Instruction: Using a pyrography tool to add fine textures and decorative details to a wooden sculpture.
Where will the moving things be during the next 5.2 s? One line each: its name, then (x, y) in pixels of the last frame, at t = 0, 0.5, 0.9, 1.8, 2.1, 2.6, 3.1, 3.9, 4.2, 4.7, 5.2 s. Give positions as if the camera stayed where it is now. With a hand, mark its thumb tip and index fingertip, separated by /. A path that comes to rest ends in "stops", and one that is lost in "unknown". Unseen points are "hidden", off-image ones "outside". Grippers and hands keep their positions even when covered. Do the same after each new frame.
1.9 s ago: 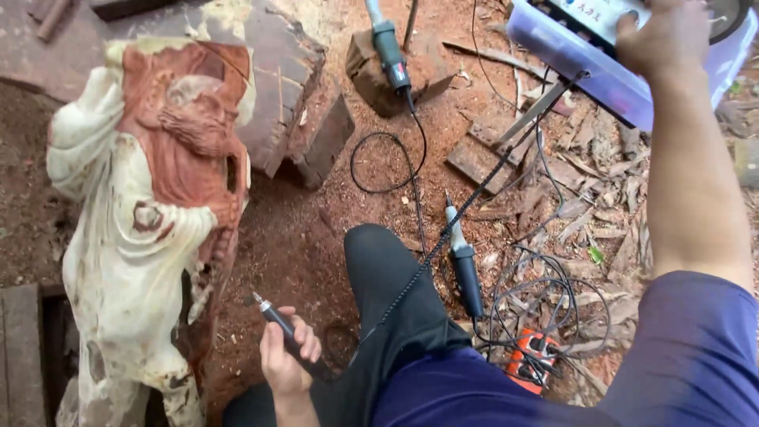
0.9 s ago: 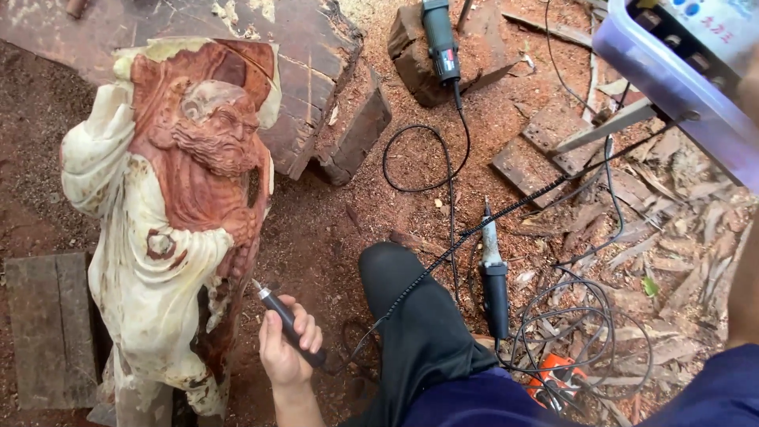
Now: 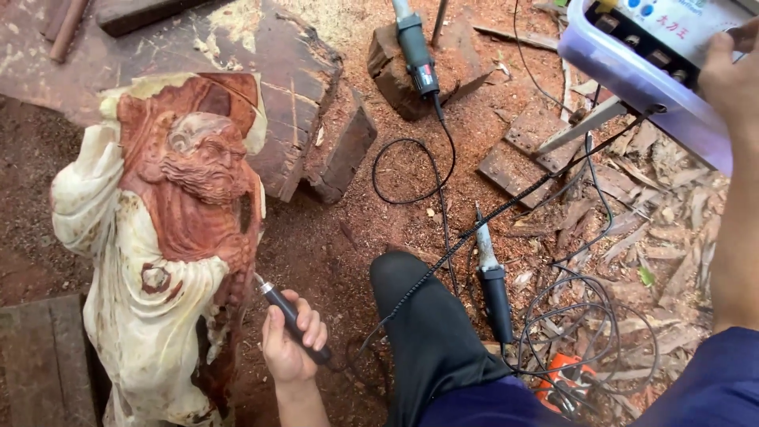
black pen-shaped carving tool: (295, 321) (300, 311) (296, 300) (314, 302) (324, 308) (335, 315) (338, 320) (267, 384) (253, 405) (246, 401) (245, 398)
left hand: (276, 307)/(294, 298) (285, 297)/(302, 291) (279, 286)/(295, 281) (296, 282)/(312, 283) (309, 291)/(324, 289) (321, 298)/(335, 295) (327, 301)/(341, 301) (238, 376)/(257, 360) (219, 394)/(234, 373) (213, 389)/(225, 363) (212, 386)/(224, 357)

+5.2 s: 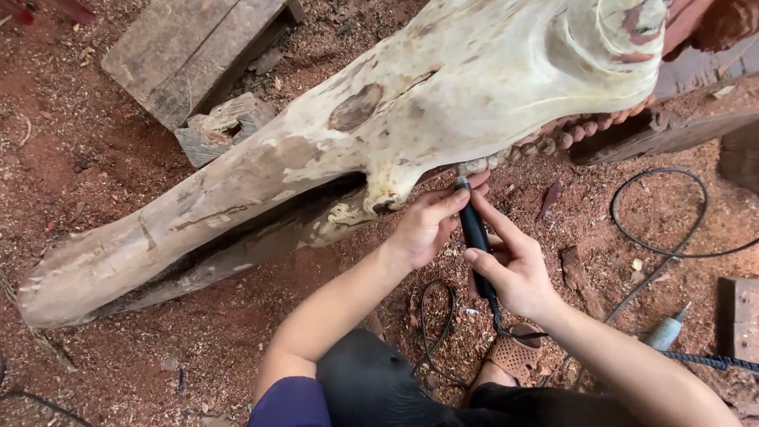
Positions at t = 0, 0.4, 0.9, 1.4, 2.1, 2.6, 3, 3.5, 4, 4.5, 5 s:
black pen-shaped carving tool: (476, 238) (475, 238) (468, 239) (466, 237) (539, 268) (479, 228) (478, 224) (482, 223) (499, 221) (506, 222) (501, 227)
left hand: (471, 191)/(486, 177) (474, 189)/(488, 180) (466, 188)/(481, 189) (463, 189)/(479, 182) (515, 195)/(545, 207) (456, 172)/(479, 183) (466, 175)/(489, 167) (471, 172)/(491, 166) (487, 164)/(507, 162) (491, 168)/(506, 164) (490, 181)/(507, 182)
right hand: (472, 257)/(476, 197) (472, 255)/(478, 197) (465, 255)/(470, 197) (462, 254)/(467, 197) (545, 309)/(517, 243) (455, 229)/(446, 193) (454, 219)/(452, 184) (457, 214)/(460, 181) (474, 213)/(478, 178) (477, 217)/(485, 179) (473, 232)/(482, 191)

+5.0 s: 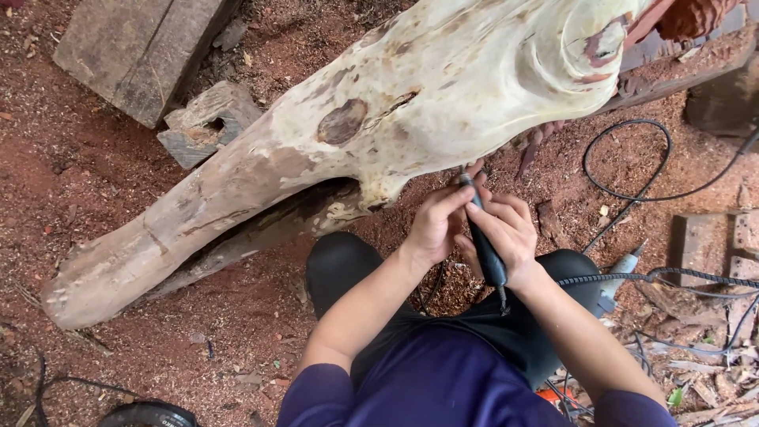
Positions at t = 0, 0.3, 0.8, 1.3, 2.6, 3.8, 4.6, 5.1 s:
black pen-shaped carving tool: (483, 232) (470, 243) (455, 221) (462, 224) (462, 224) (480, 232) (485, 224) (488, 222)
left hand: (472, 192)/(486, 188) (472, 210)/(485, 214) (461, 197)/(462, 205) (470, 200)/(470, 209) (461, 200)/(457, 197) (479, 201)/(476, 202) (487, 194)/(483, 193) (487, 192)/(485, 193)
right hand: (459, 239)/(465, 207) (482, 263)/(469, 222) (458, 233)/(464, 191) (463, 234)/(470, 191) (459, 224)/(472, 178) (476, 240)/(484, 189) (482, 230)/(488, 180) (484, 229)/(490, 178)

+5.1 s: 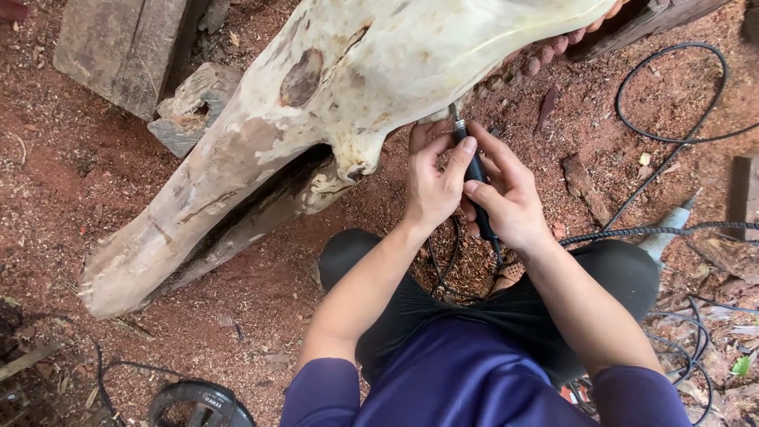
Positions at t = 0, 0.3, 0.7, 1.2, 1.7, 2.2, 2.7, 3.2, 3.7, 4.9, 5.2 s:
black pen-shaped carving tool: (476, 179) (476, 181) (481, 180) (473, 175) (461, 176) (454, 174) (450, 175) (460, 176) (475, 171) (489, 168) (494, 165)
left hand: (470, 143)/(472, 145) (469, 146)/(467, 146) (473, 147)/(470, 147) (469, 137)/(471, 144) (465, 129)/(467, 155) (457, 123)/(460, 150) (456, 125)/(458, 154) (465, 134)/(469, 149) (477, 138)/(481, 147) (486, 135)/(493, 130) (489, 133)/(500, 131)
right hand: (470, 187)/(471, 126) (471, 187)/(471, 127) (475, 188)/(477, 126) (467, 183)/(469, 123) (453, 175)/(461, 114) (447, 173)/(461, 114) (441, 172)/(465, 113) (454, 181)/(471, 124) (468, 178)/(475, 118) (488, 188)/(494, 130) (492, 187)/(497, 126)

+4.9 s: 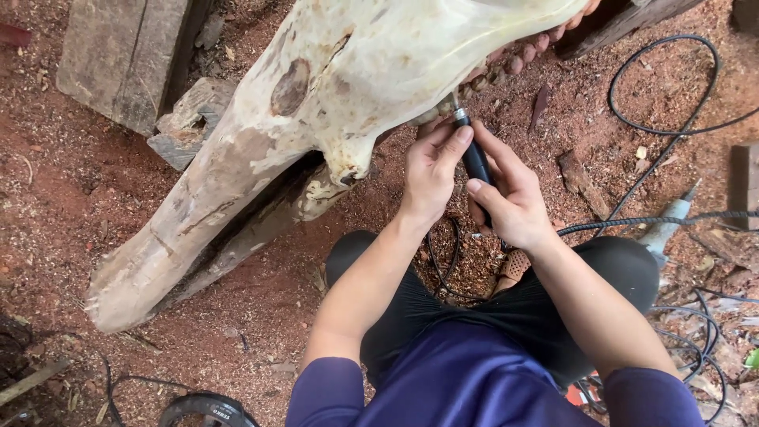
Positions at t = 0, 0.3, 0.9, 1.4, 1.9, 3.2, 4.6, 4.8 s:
black pen-shaped carving tool: (476, 164) (479, 160) (485, 156) (491, 159) (493, 153) (499, 146) (508, 158) (499, 165)
left hand: (470, 131)/(478, 126) (473, 129)/(484, 127) (478, 133)/(489, 130) (480, 130)/(494, 125) (464, 119)/(482, 113) (480, 105)/(494, 109) (505, 128)/(515, 123) (489, 130)/(500, 129)
right hand: (476, 184)/(478, 125) (479, 182)/(480, 121) (478, 177)/(482, 123) (486, 181)/(487, 128) (487, 171)/(469, 116) (490, 164)/(481, 101) (500, 184)/(509, 116) (495, 194)/(502, 125)

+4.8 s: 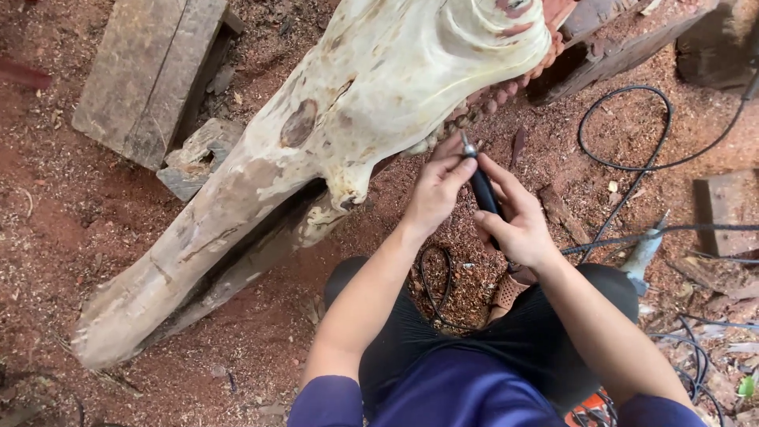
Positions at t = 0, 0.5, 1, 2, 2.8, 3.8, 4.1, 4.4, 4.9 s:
black pen-shaped carving tool: (483, 190) (471, 186) (472, 182) (466, 180) (479, 185) (493, 178) (502, 177) (601, 166) (591, 173)
left hand: (473, 160)/(482, 160) (468, 146)/(476, 160) (474, 143)/(483, 161) (472, 140)/(479, 164) (482, 152)/(492, 154) (485, 148)/(493, 157) (499, 152)/(510, 153) (536, 279)/(536, 289) (564, 418)/(566, 425)
right hand: (480, 214)/(483, 155) (463, 203)/(475, 144) (464, 196)/(479, 139) (457, 194)/(478, 139) (471, 198)/(489, 143) (488, 192)/(495, 143) (500, 198)/(520, 147) (585, 186)/(595, 169) (590, 182)/(578, 162)

